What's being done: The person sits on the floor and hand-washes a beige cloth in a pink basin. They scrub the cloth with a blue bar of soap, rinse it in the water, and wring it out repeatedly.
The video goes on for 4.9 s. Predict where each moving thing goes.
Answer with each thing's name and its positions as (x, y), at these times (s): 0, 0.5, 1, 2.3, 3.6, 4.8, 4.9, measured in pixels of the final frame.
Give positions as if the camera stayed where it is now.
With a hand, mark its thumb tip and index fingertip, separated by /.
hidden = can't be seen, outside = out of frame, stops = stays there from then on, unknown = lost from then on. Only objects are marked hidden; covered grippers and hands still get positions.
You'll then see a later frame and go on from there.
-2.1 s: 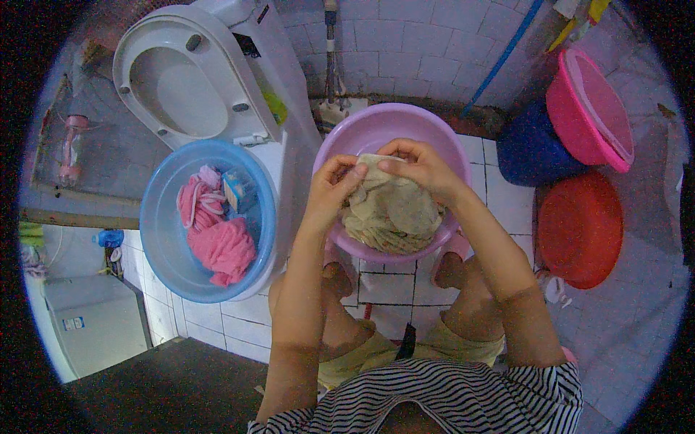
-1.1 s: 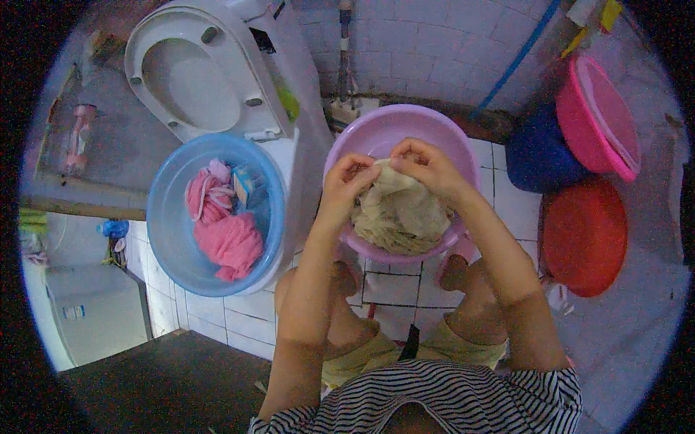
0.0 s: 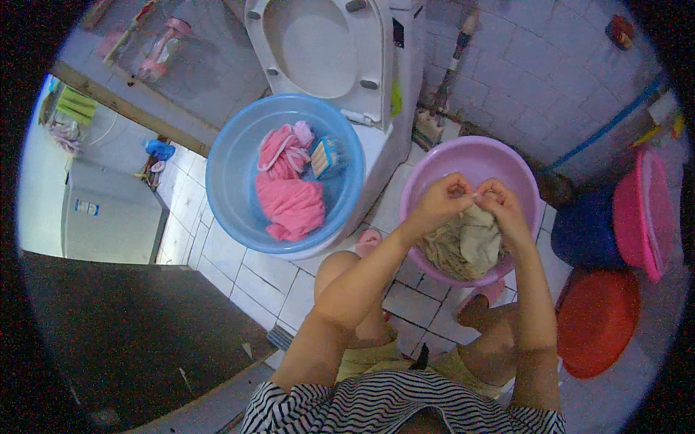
left hand: (473, 197)/(468, 195) (464, 191)/(461, 191) (454, 180)/(457, 177) (455, 188)/(458, 184) (427, 157)/(470, 163) (456, 177)/(469, 177) (462, 180)/(469, 178)
right hand: (478, 198)/(479, 194) (475, 200)/(474, 195) (479, 194)/(475, 191) (446, 232)/(442, 229) (462, 212)/(463, 204) (493, 194)/(477, 184) (492, 194)/(476, 183)

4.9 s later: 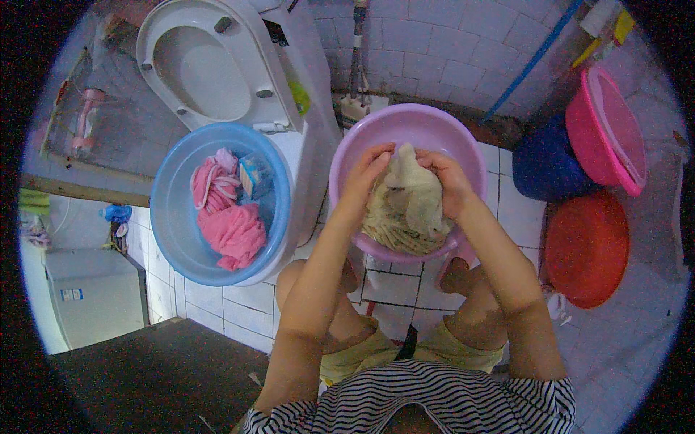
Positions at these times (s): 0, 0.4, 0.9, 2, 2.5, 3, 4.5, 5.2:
beige cloth garment: (407, 206) (409, 203) (400, 199) (389, 201) (403, 199) (412, 207) (403, 208) (401, 203)
left hand: (383, 155)/(393, 150) (388, 158)/(388, 159) (368, 153)/(364, 142) (399, 171)/(412, 173) (402, 182)/(416, 181) (413, 171)/(426, 175) (402, 179)/(411, 176) (366, 163)/(383, 163)
right hand: (419, 159)/(400, 153) (419, 160)/(411, 153) (410, 155)/(407, 157) (396, 177)/(393, 172) (411, 164)/(411, 155) (427, 141)/(425, 147) (416, 151)/(418, 162) (413, 172)/(416, 167)

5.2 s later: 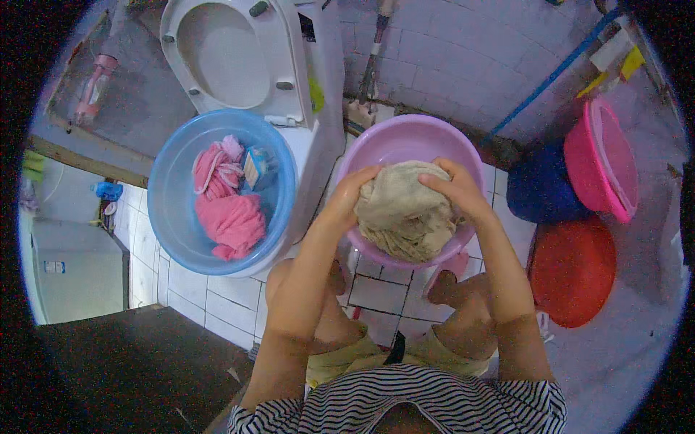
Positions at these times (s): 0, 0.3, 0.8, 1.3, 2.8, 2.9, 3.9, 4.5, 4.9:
left hand: (378, 168)/(392, 170) (374, 169)/(389, 171) (391, 195)/(390, 177) (376, 193)/(374, 173) (389, 190)/(405, 180) (392, 192)/(409, 182) (374, 166)/(405, 170) (392, 173)/(410, 174) (380, 166)/(394, 165)
right hand: (421, 182)/(424, 178) (414, 181)/(422, 166) (413, 192)/(418, 178) (410, 197)/(413, 182) (402, 199)/(404, 171) (399, 201)/(400, 172) (427, 173)/(422, 179) (435, 162)/(436, 169) (431, 166)/(434, 174)

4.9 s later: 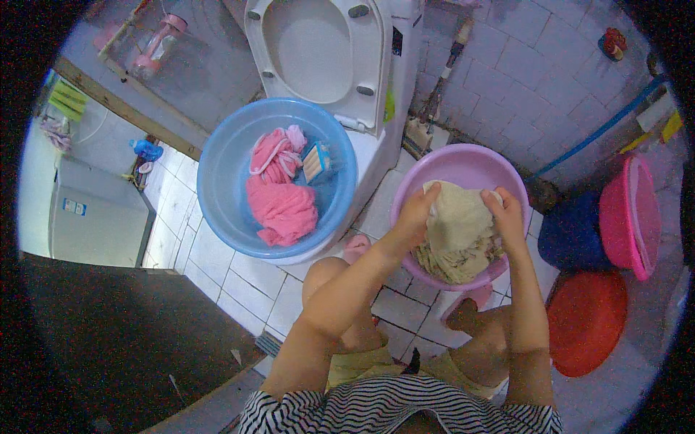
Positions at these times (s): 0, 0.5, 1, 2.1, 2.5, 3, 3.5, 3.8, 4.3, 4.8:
left hand: (439, 185)/(450, 188) (439, 191)/(453, 195) (426, 223)/(424, 199) (454, 212)/(459, 217) (448, 210)/(460, 218) (442, 207)/(461, 217) (423, 171)/(460, 185) (420, 168)/(451, 173) (459, 205)/(458, 189) (442, 182)/(446, 190)
right hand: (484, 194)/(485, 203) (476, 205)/(484, 204) (474, 224)/(481, 212) (448, 224)/(451, 225) (439, 234)/(445, 213) (424, 249)/(428, 210) (472, 201)/(476, 201) (491, 189)/(486, 195) (486, 191)/(480, 195) (464, 218)/(468, 203)

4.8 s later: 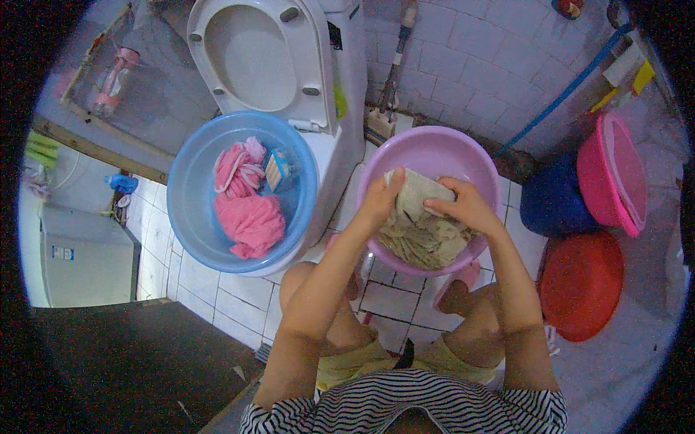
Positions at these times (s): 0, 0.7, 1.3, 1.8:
left hand: (401, 169)/(409, 177) (421, 198)/(434, 201) (418, 202)/(430, 205) (430, 200)/(441, 203)
right hand: (431, 203)/(433, 186) (412, 199)/(415, 197) (422, 195)/(422, 187) (442, 178)/(439, 187)

